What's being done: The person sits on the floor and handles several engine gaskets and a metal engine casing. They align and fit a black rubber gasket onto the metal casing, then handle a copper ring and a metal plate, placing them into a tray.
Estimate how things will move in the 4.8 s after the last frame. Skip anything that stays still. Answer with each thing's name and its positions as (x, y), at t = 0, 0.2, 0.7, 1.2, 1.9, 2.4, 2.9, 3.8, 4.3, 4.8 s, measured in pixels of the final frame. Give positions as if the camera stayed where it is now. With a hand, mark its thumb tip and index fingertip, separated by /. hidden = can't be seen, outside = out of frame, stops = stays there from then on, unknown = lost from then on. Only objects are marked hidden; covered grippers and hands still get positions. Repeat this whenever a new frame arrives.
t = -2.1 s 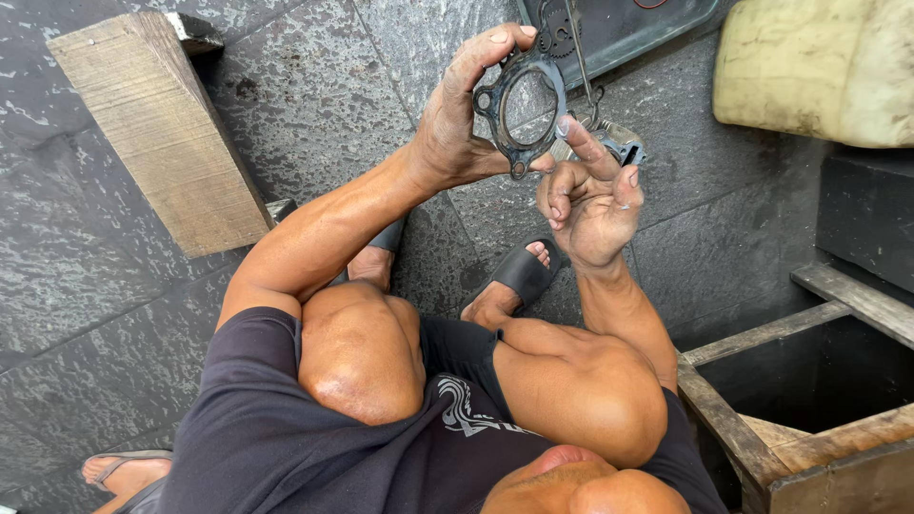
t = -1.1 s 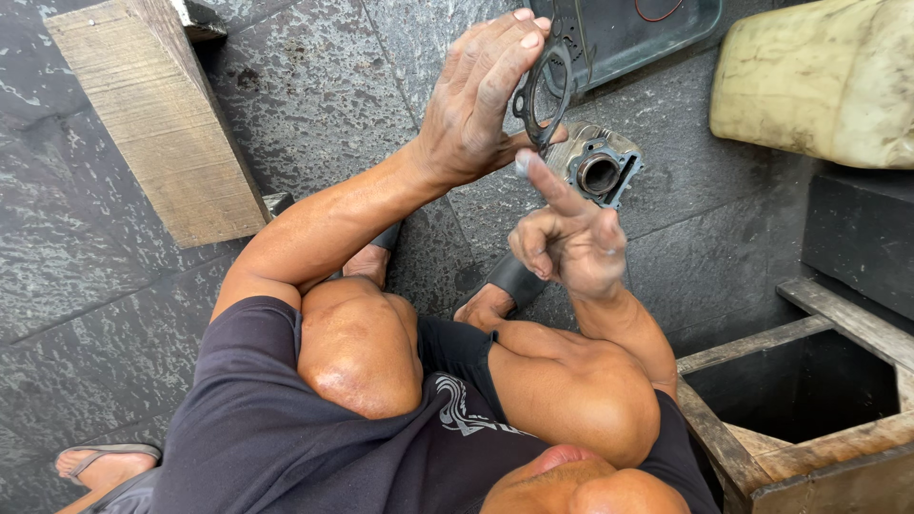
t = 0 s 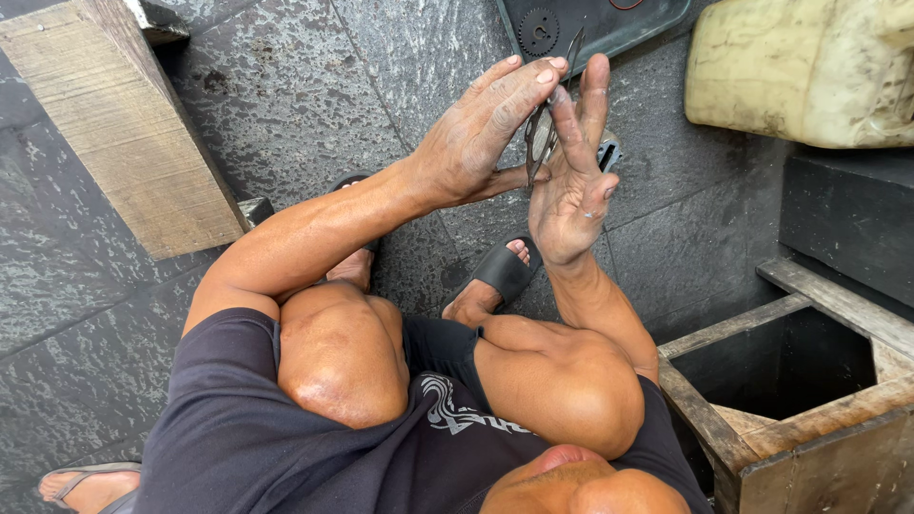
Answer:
black cylinder head gasket: (550, 117) (545, 119) (544, 136) (537, 149) (530, 162) (527, 148) (538, 129) (542, 104) (541, 83) (550, 91)
left hand: (550, 180)/(550, 80) (542, 181)/(548, 74) (530, 206)/(545, 70) (519, 223)/(552, 77) (501, 231)/(541, 86) (498, 222)/(536, 74) (522, 206)/(528, 52) (545, 174)/(524, 46) (553, 145)/(518, 47) (552, 133)/(520, 68)
right hand: (618, 183)/(545, 108) (611, 199)/(531, 124) (627, 214)/(533, 136) (624, 226)/(512, 177) (659, 183)/(561, 155) (655, 220)/(549, 200) (556, 232)/(575, 129) (549, 232)/(552, 127) (511, 249)/(531, 136) (499, 228)/(539, 113)

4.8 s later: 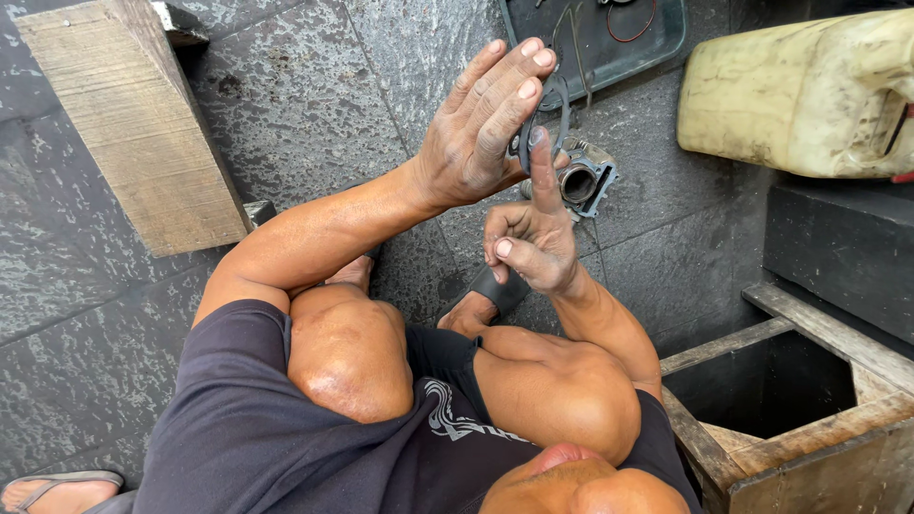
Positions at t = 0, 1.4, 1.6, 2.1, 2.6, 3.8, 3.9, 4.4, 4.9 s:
black cylinder head gasket: (557, 111) (537, 117) (517, 144) (505, 169) (498, 167) (487, 162) (483, 154) (485, 156) (492, 150)
left hand: (555, 152)/(532, 88) (536, 169)/(534, 51) (482, 193)/(531, 76) (458, 161)/(546, 142) (451, 145)/(543, 145) (438, 127)/(531, 140) (437, 123)/(531, 121) (430, 153)/(527, 119) (439, 182)/(522, 102)
right hand: (501, 240)/(543, 132) (527, 245)/(496, 170) (658, 187)/(641, 131) (634, 183)/(559, 189) (633, 188)/(546, 203) (644, 225)/(541, 218) (644, 236)/(543, 221) (639, 233)/(547, 193) (644, 254)/(556, 192)

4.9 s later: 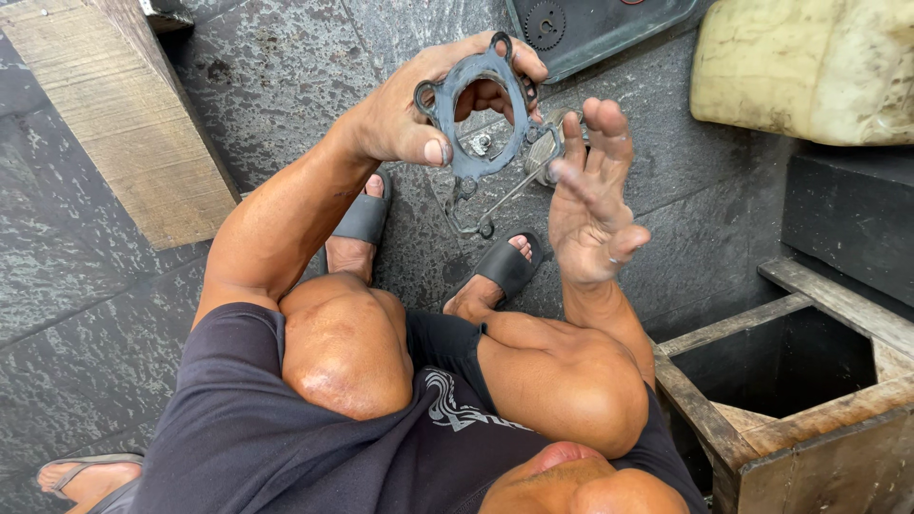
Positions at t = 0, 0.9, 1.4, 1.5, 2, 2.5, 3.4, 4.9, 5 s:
black cylinder head gasket: (488, 128) (504, 127) (507, 123) (502, 112) (505, 109) (496, 100) (534, 117) (416, 116) (419, 117)
left hand: (432, 164)/(520, 75) (468, 184)/(530, 48) (478, 178)/(517, 33) (477, 176)/(508, 29) (494, 179)/(496, 32) (500, 161)/(473, 25) (516, 138)/(484, 44) (433, 132)/(410, 106) (437, 134)/(412, 102)
right hand: (652, 233)/(558, 170) (590, 273)/(528, 176) (554, 313)/(498, 240) (572, 290)/(544, 225) (505, 210)/(522, 180) (504, 200)/(521, 180) (548, 155)/(562, 159) (472, 150)/(497, 124) (475, 146)/(489, 130)

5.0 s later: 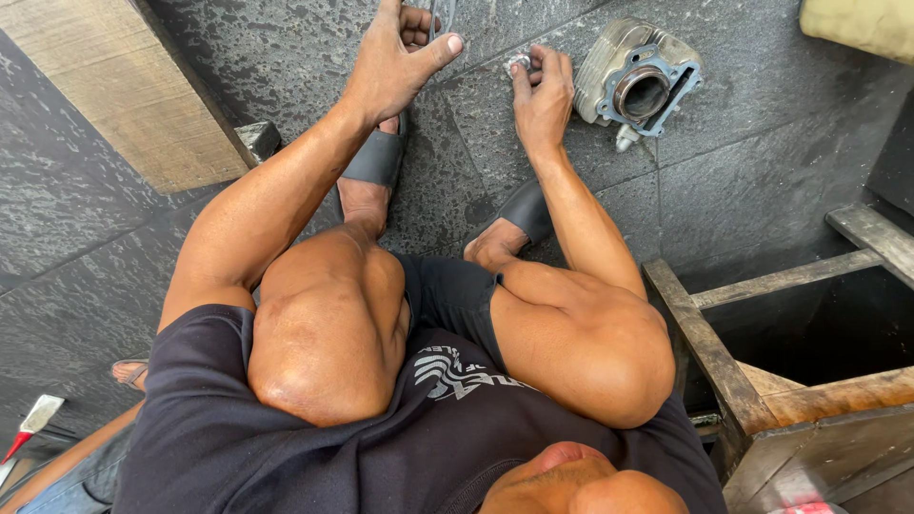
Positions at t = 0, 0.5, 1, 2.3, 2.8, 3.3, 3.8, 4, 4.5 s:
black cylinder head gasket: (441, 14) (495, 25) (510, 84) (522, 147) (516, 58) (521, 41) (514, 19) (519, 8) (529, 36)
small crumpled sealant tube: (518, 63) (498, 91) (525, 78) (547, 112) (545, 114) (545, 115) (547, 109) (544, 98) (544, 98)
left hand: (464, 40)/outside (494, 56)/(484, 0) (494, 142)/(490, 13) (504, 204)/(516, 80) (495, 157)/(511, 38) (486, 122)/(523, 22) (467, 62)/(526, 15) (491, 72)/outside (469, 62)/(537, 43)
right hand: (510, 51)/(529, 27) (498, 102)/(515, 87) (551, 88)/(523, 86) (542, 123)/(515, 93) (533, 132)/(553, 92) (529, 132)/(543, 109) (525, 134)/(546, 122) (557, 133)/(587, 107) (560, 133)/(554, 74)

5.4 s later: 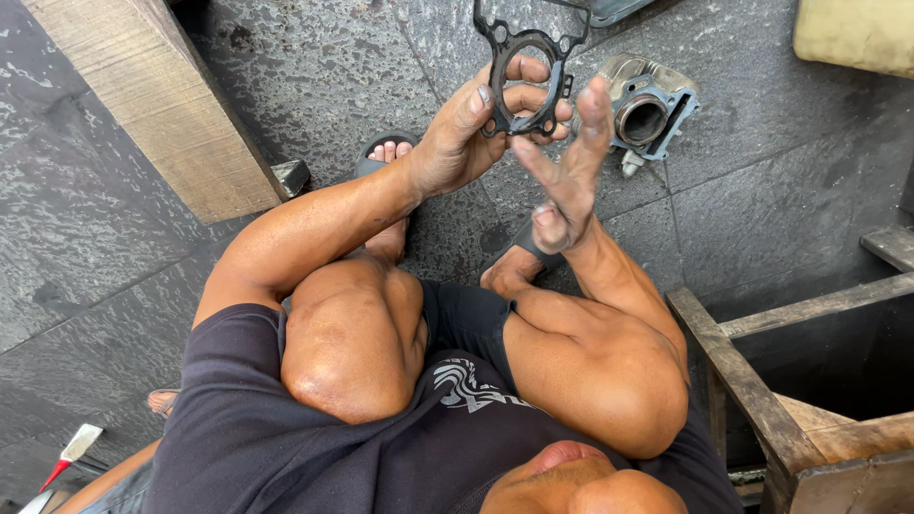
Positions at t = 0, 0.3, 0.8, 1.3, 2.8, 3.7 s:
black cylinder head gasket: (528, 66) (534, 66) (521, 71) (526, 90) (460, 55) (481, 108)
left hand: (474, 98)/(539, 71) (483, 96)/(547, 74) (501, 128)/(554, 82) (507, 170)/(565, 81) (435, 81)/(486, 37) (485, 122)/(489, 111)
right hand: (543, 210)/(515, 151) (539, 196)/(532, 115) (514, 166)/(523, 55) (541, 184)/(557, 67) (567, 116)/(579, 82) (524, 136)/(535, 119)

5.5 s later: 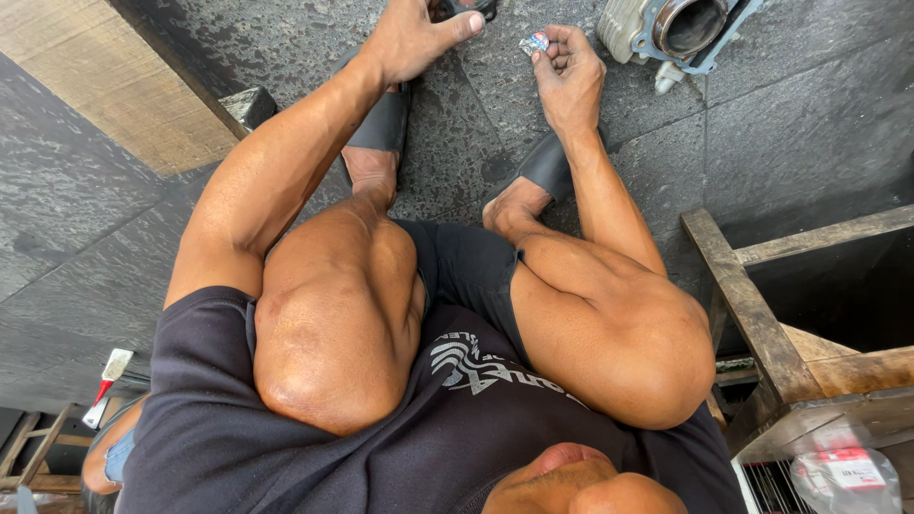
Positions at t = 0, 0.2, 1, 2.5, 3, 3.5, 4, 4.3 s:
black cylinder head gasket: hidden (465, 2) (517, 29) (536, 31) (538, 24) (542, 23) outside (536, 8)
small crumpled sealant tube: (534, 44) (535, 42) (539, 61) (539, 87) (528, 95) (529, 112) (544, 91) (537, 83)
right hand: (530, 39)/(540, 15) (531, 38)/(540, 13) (541, 61)/(548, 40) (538, 88)/(535, 54) (540, 89)/(535, 76) (534, 109)/(541, 45) (555, 89)/(584, 25) (616, 21)/outside

